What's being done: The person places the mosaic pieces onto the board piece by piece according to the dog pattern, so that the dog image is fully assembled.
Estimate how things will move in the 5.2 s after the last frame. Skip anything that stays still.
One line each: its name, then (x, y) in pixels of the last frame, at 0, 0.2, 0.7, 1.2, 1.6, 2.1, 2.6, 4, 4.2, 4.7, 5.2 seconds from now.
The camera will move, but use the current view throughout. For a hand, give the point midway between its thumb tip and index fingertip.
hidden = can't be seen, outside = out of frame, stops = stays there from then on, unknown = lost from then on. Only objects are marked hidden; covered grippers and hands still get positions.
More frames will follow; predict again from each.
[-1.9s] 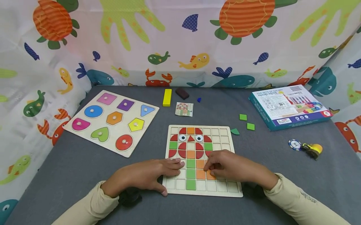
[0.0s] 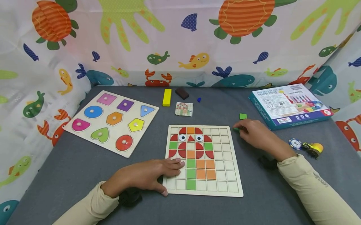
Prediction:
dark green quarter-circle tile: (236, 130) (239, 134) (227, 152) (219, 165) stops
green square tile: (251, 126) (251, 126) (251, 126) (251, 126) (251, 126) (250, 127) (250, 128) (221, 172) stops
right hand: (237, 130) (239, 133) (226, 150) (218, 163) (217, 160) (236, 134) (251, 125) (220, 169) (218, 171) (218, 166) (218, 169)

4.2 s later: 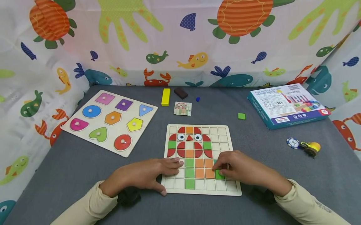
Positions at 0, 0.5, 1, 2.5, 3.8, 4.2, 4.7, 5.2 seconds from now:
green square tile: (241, 116) (241, 116) (241, 116) (242, 120) (224, 168) (221, 181) stops
right hand: (217, 171) (217, 165) (217, 169) (241, 119) (221, 167) (217, 177) (216, 168) (210, 135)

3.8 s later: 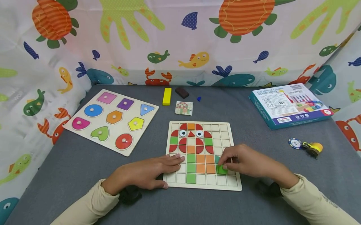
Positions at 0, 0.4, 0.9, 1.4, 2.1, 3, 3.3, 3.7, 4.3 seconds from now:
green square tile: (225, 167) (222, 181) stops
small blue piece: (199, 99) (199, 99) (199, 99) (199, 99) (199, 99) (205, 103) (209, 107) (214, 109) hidden
right hand: (222, 167) (218, 177) (217, 168) (212, 134) (202, 107) (206, 102) (208, 104) (214, 108) unknown

